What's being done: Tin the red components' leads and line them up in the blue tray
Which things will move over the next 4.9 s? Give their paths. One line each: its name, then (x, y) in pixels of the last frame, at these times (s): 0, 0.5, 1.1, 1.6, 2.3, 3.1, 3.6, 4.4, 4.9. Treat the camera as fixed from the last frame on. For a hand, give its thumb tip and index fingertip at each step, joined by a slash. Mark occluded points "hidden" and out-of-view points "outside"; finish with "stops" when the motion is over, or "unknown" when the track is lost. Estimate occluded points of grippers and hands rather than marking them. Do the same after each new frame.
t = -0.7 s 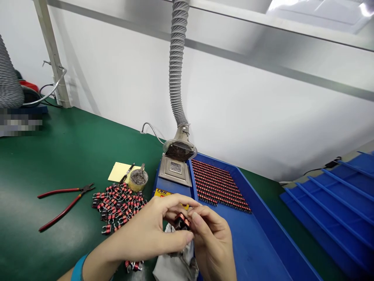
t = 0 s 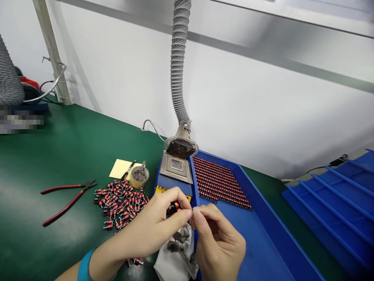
red and black coil components: (174, 208) (172, 208) (170, 204) (171, 208) hidden hidden hidden hidden (175, 221)
left hand: (191, 208)/(189, 216) (189, 210)/(187, 221) (187, 204)/(185, 214) (188, 207)/(188, 221) (193, 213)/(194, 222) (191, 213)/(194, 224) (195, 217)/(198, 228) (195, 220)/(195, 230) (193, 221)/(193, 235)
right hand: (193, 210)/(190, 215) (189, 209)/(189, 213) (193, 212)/(194, 212) (196, 219)/(191, 208) (196, 214)/(191, 221) (208, 217)/(202, 232) (208, 219)/(200, 232) (201, 214)/(195, 235) (202, 219)/(198, 226)

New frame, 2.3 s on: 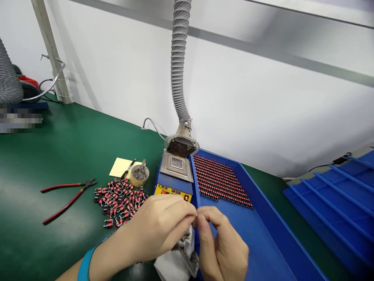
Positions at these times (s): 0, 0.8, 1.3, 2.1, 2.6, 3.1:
red and black coil components: hidden hidden hidden hidden (175, 221) (183, 203)
left hand: (193, 213)/(194, 221) (192, 212)/(195, 224) (196, 217)/(199, 228) (195, 220)/(195, 230) (194, 220)/(193, 235) (198, 218)/(194, 186)
right hand: (197, 214)/(191, 221) (209, 217)/(202, 232) (209, 219)/(201, 232) (202, 213)/(195, 235) (203, 219)/(199, 226) (200, 209)/(197, 205)

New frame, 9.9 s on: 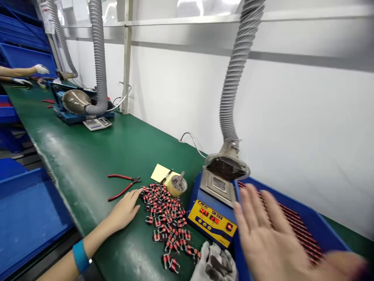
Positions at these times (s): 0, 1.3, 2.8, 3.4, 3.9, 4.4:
red and black coil components: hidden (248, 232) (237, 230) (240, 232) (236, 225) (224, 217)
left hand: (138, 203)/(143, 190) (252, 251)/(252, 219) (257, 255)/(252, 207) (258, 254)/(261, 218) (249, 234)/(260, 226) (249, 222)/(243, 234)

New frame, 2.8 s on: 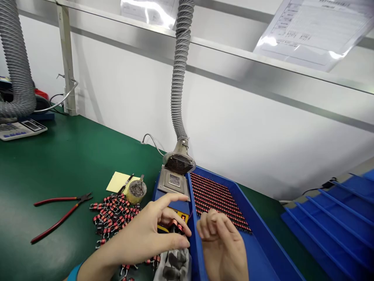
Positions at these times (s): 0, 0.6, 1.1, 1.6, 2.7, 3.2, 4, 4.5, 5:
red and black coil components: (177, 227) (179, 228) (176, 223) (166, 218) (165, 215) (165, 217) (165, 217) (165, 217) (164, 214)
left hand: (190, 247)/(189, 200) (191, 245)/(194, 208) (185, 228)/(194, 216) (184, 216)/(180, 230) (183, 213)/(180, 224) (185, 215)/(180, 226) (183, 213)/(181, 226) (183, 213)/(180, 226) (182, 211)/(179, 222)
right hand: (213, 214)/(207, 226) (187, 219)/(179, 223) (191, 220)/(186, 227) (183, 218)/(184, 223) unknown

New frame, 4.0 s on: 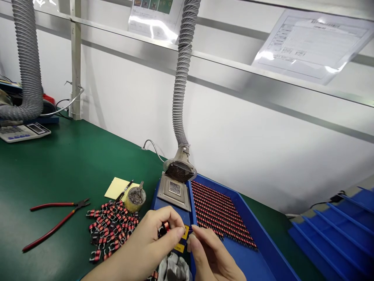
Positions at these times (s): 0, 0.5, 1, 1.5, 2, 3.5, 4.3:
red and black coil components: (164, 228) (165, 227) (163, 224) (164, 226) (162, 226) hidden (167, 241)
left hand: (183, 224)/(181, 238) (184, 224)/(180, 238) (183, 221)/(179, 233) (183, 223)/(180, 237) (183, 222)/(179, 234) (185, 237)/(189, 248) (183, 232)/(185, 245)
right hand: (190, 231)/(192, 228) (189, 232)/(191, 229) (186, 233)/(189, 232) (184, 233)/(190, 223) (180, 244)/(177, 251) (190, 235)/(185, 249) (193, 239)/(191, 238)

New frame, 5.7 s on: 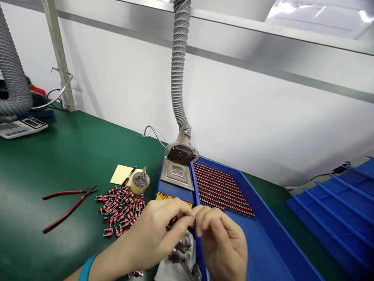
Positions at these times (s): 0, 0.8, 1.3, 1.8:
red and black coil components: (173, 222) (175, 200) (169, 203) (169, 205)
left hand: (188, 214)/(191, 226) (187, 207)/(188, 181) (177, 185)/(176, 191) (173, 192)/(174, 190)
right hand: (209, 214)/(199, 233) (193, 207)/(191, 204) (174, 204)/(176, 199) (173, 202)/(174, 200)

